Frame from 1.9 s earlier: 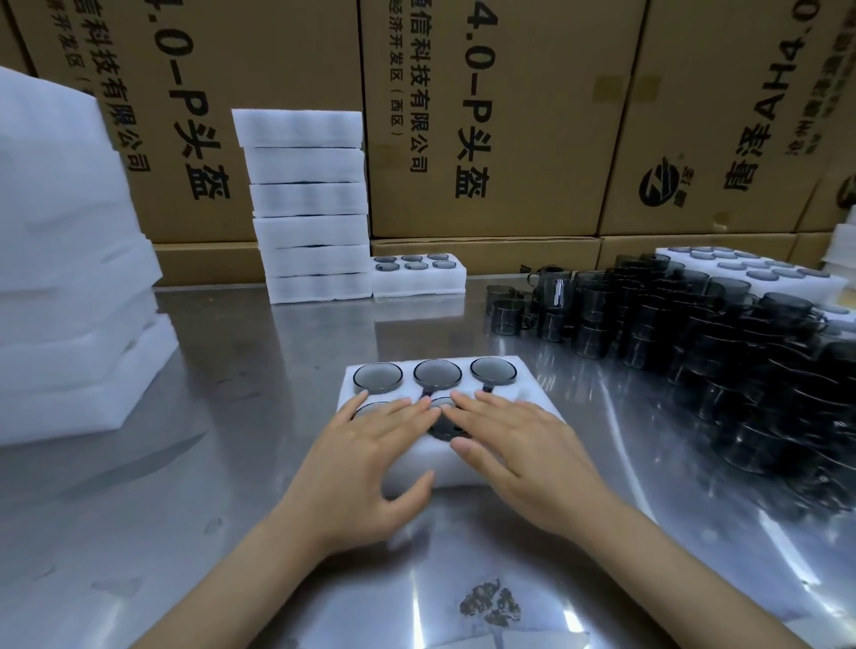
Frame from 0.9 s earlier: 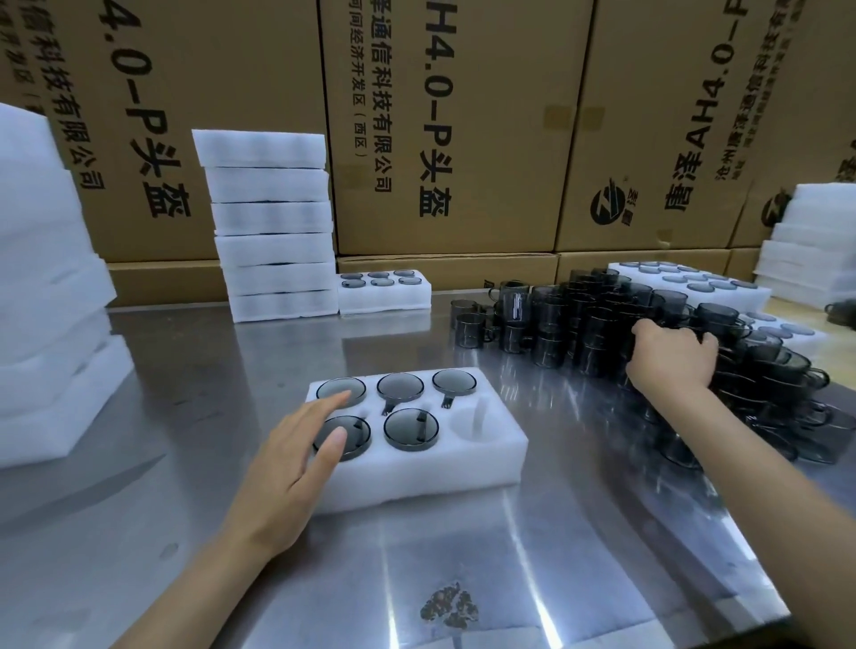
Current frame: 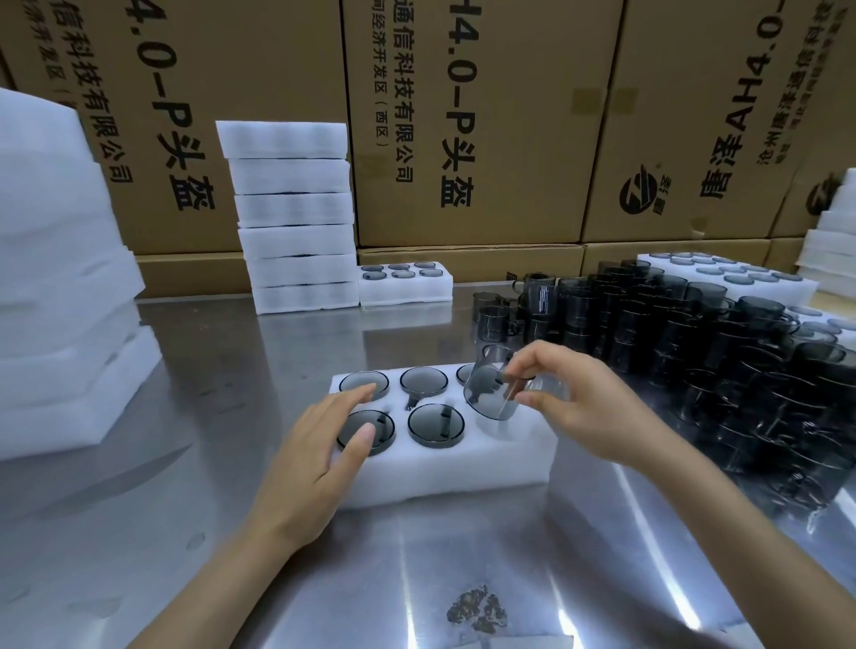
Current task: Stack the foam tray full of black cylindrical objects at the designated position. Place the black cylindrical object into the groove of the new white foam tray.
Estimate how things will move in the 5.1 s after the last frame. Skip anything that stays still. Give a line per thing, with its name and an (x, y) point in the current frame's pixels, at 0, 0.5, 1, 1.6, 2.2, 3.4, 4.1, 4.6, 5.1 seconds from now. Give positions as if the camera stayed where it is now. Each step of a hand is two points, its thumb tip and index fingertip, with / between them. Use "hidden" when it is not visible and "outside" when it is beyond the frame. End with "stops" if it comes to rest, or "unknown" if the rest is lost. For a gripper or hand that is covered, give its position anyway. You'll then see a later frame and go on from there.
white foam tray: (440, 436) (440, 436) (440, 436) (440, 436) (433, 429) (404, 250) (404, 257) stops
smoky black glass cup: (436, 426) hidden hidden hidden (432, 418) (396, 235) (397, 242) stops
smoky black glass cup: (492, 389) (505, 404) (504, 412) (503, 419) (495, 409) (429, 232) (427, 243) stops
left hand: (371, 428)/(385, 390) (525, 427)/(500, 348) (515, 429)/(507, 373) (503, 473)/(497, 393) (398, 499)/(367, 406) (415, 399)/(380, 381) (407, 375)/(380, 380) (410, 387)/(381, 379) (392, 363)/(383, 364)
right hand: (512, 396)/(503, 378) (526, 416)/(514, 406) (516, 410)/(493, 390) (515, 445)/(486, 408) (504, 433)/(489, 414) (434, 234)/(449, 240) (412, 267)/(458, 268) (400, 292)/(431, 288) (419, 349)/(410, 342)

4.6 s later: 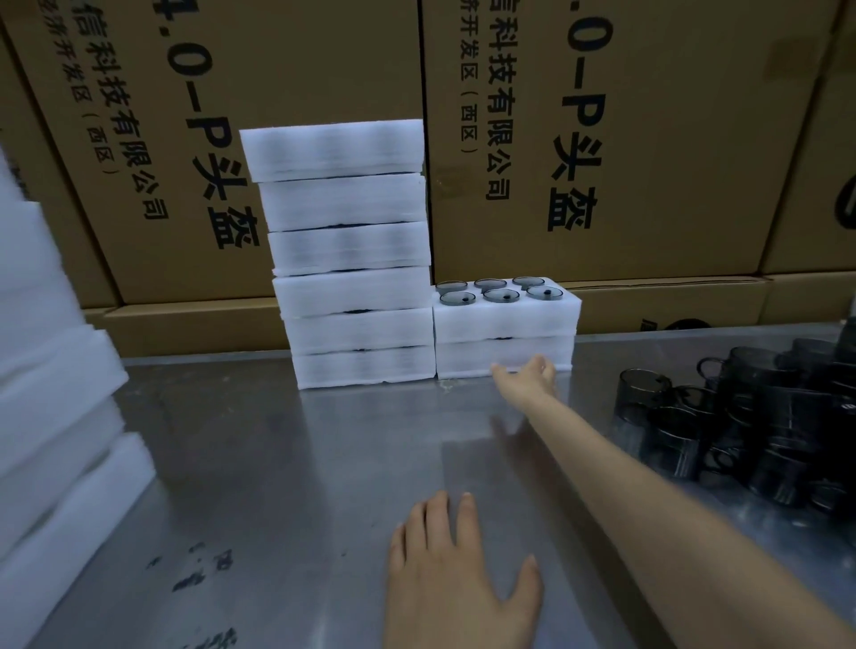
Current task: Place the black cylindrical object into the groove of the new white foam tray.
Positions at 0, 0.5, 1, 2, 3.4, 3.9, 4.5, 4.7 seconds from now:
white foam tray: (8, 181) (8, 181) (8, 181) (41, 109) hidden hidden hidden hidden
left hand: (544, 603)/(479, 550) (508, 553)/(486, 538) outside unknown
right hand: (496, 362)/(541, 353) (549, 502)/(530, 480) outside outside outside outside outside outside

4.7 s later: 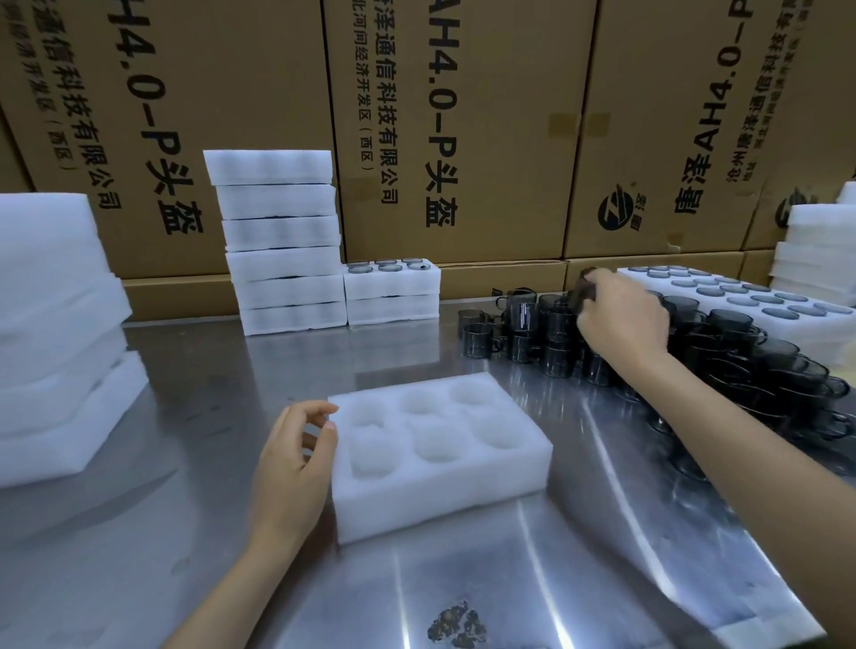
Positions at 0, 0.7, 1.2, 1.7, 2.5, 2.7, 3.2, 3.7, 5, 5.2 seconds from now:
smoky black glass cup: (590, 296) (364, 377) (367, 360) (369, 386) (365, 398) (364, 398) (364, 406) stops
smoky black glass cup: hidden hidden hidden hidden hidden hidden hidden hidden (589, 328) (559, 311)
left hand: (328, 425)/(338, 414) (362, 394)/(360, 355) (390, 390)/(355, 337) (377, 418)/(364, 350) (357, 429)/(358, 366) (348, 427)/(356, 363) (341, 426)/(353, 361) (349, 428)/(360, 394) (343, 434)/(343, 390) (342, 436)/(341, 394)
right hand: (592, 300)/(589, 292) (387, 383)/(381, 384) (349, 371)/(373, 326) (360, 401)/(361, 347) (354, 411)/(350, 363) (369, 388)/(365, 346) (404, 405)/(371, 364) (389, 420)/(374, 399) (593, 326)/(592, 326) (559, 310)/(559, 312)

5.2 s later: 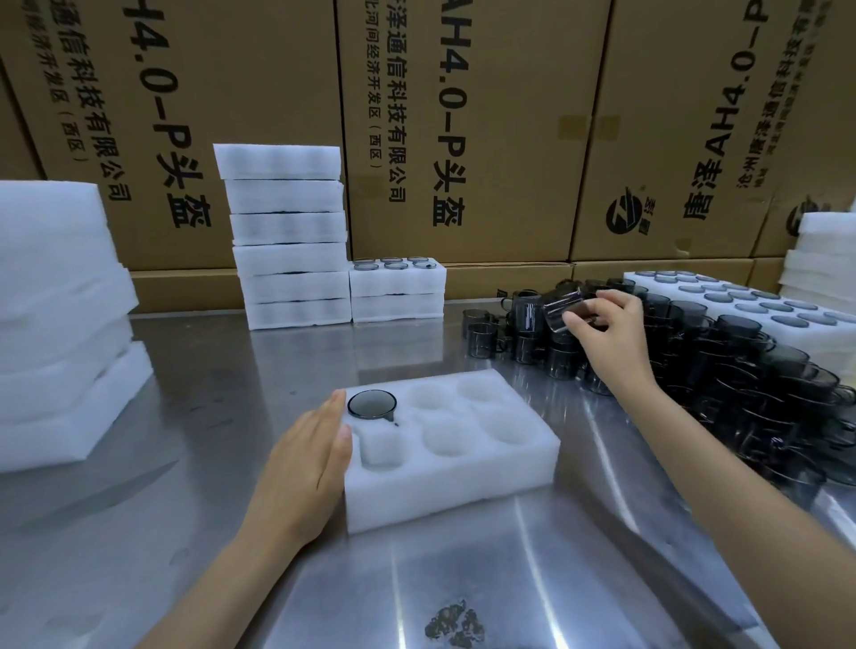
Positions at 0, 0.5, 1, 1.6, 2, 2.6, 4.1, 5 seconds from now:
smoky black glass cup: (566, 312) (471, 356) (431, 375) (422, 386) (428, 389) stops
smoky black glass cup: hidden hidden hidden hidden hidden hidden (563, 348) (506, 357)
left hand: (345, 431)/(344, 389) (343, 429)/(343, 388) (343, 427)/(343, 387) (345, 430)/(343, 388) (418, 409)/(416, 361) (394, 422)/(410, 389) (363, 443)/(380, 382) (356, 435)/(390, 398)
right hand: (565, 311)/(566, 313) (457, 315)/(457, 346) (403, 364)/(451, 377) (394, 376)/(420, 385) (450, 377)/(431, 355) (469, 381)/(450, 367) (565, 335)/(560, 334) (496, 326)/(498, 349)

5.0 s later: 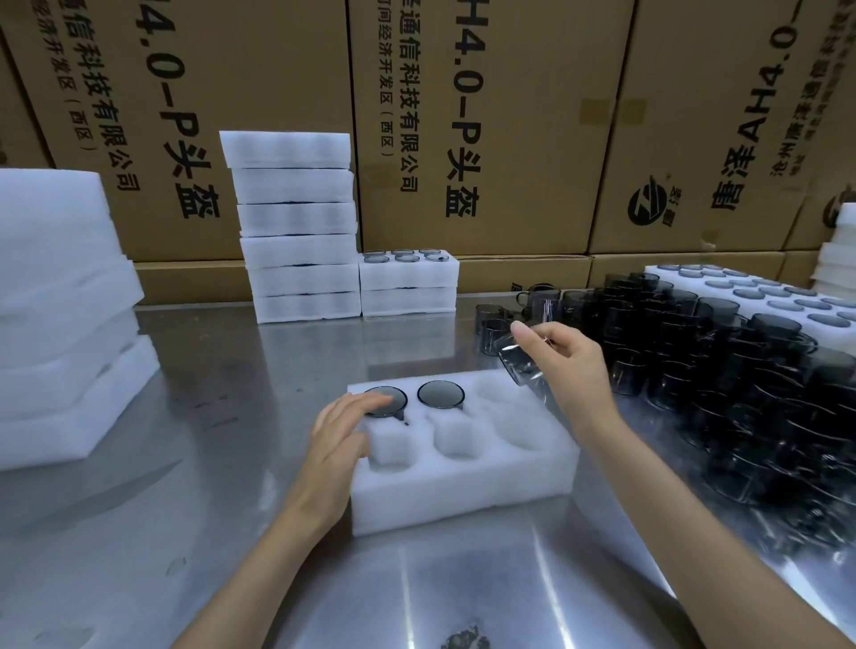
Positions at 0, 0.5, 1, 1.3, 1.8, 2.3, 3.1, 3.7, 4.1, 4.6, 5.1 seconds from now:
smoky black glass cup: (523, 357) (501, 359) (498, 363) (499, 372) (499, 373) (499, 380) (495, 390) stops
smoky black glass cup: (542, 304) (542, 304) (542, 304) (542, 304) (542, 304) (542, 304) (542, 304) (542, 304) (537, 306) (536, 314) (425, 394)
left hand: (362, 440)/(399, 401) (505, 395)/(495, 330) (499, 373)/(507, 339) (494, 377)/(503, 346) (493, 382)/(488, 353) (492, 383)/(484, 348) (475, 402)/(500, 389) (329, 364)/(352, 356) (327, 385)/(351, 382) (346, 386)/(364, 386) (345, 388)/(361, 392)
right hand: (514, 326)/(515, 350) (502, 326)/(492, 351) (504, 351)/(512, 332) (496, 363)/(506, 359) (492, 366)/(505, 369) (491, 364)/(507, 373) (514, 379)/(493, 378) (559, 365)/(546, 348) (533, 321)/(544, 288) (536, 320)/(536, 326) (411, 406)/(421, 411)

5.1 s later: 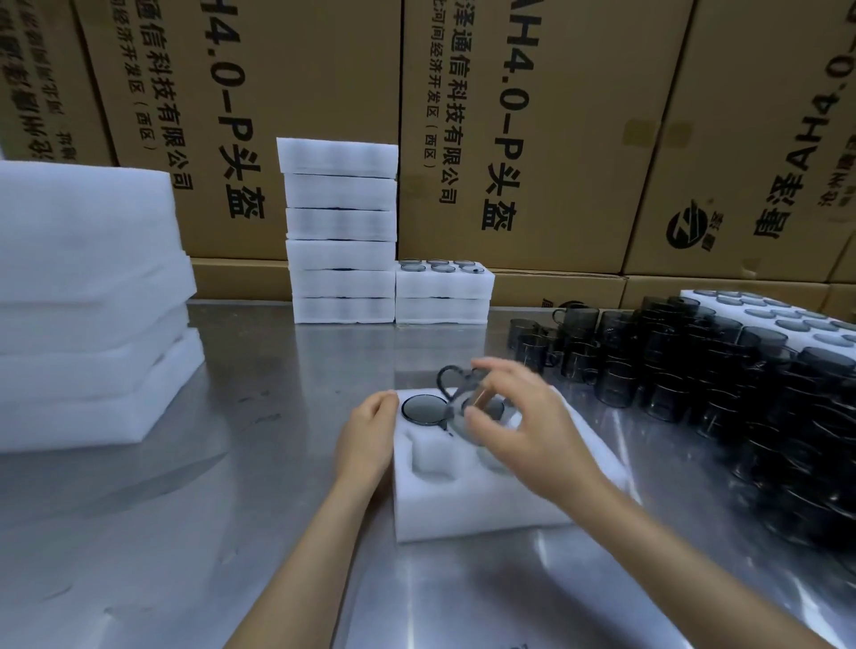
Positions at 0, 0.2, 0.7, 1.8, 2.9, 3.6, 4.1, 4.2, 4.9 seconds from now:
smoky black glass cup: (475, 405) (443, 438) (437, 454) (442, 462) (442, 462) (442, 462) (442, 462) hidden hidden
smoky black glass cup: hidden hidden hidden (615, 369) (545, 406) (504, 439) (506, 451) stops
left hand: (388, 393)/(403, 398) (388, 397)/(407, 404) (387, 396)/(399, 416) (385, 392)/(400, 390) (384, 384)/(405, 392) (396, 390)/(407, 386) (500, 462)/(504, 416) (507, 486)/(511, 422) (489, 499)/(497, 461)
right hand: (462, 417)/(474, 423) (417, 434)/(432, 410) (400, 467)/(406, 406) (606, 370)/(614, 348) (529, 420)/(582, 427) (482, 463)/(532, 463) (491, 462)/(525, 469) (511, 458)/(509, 435) (569, 428)/(544, 403)

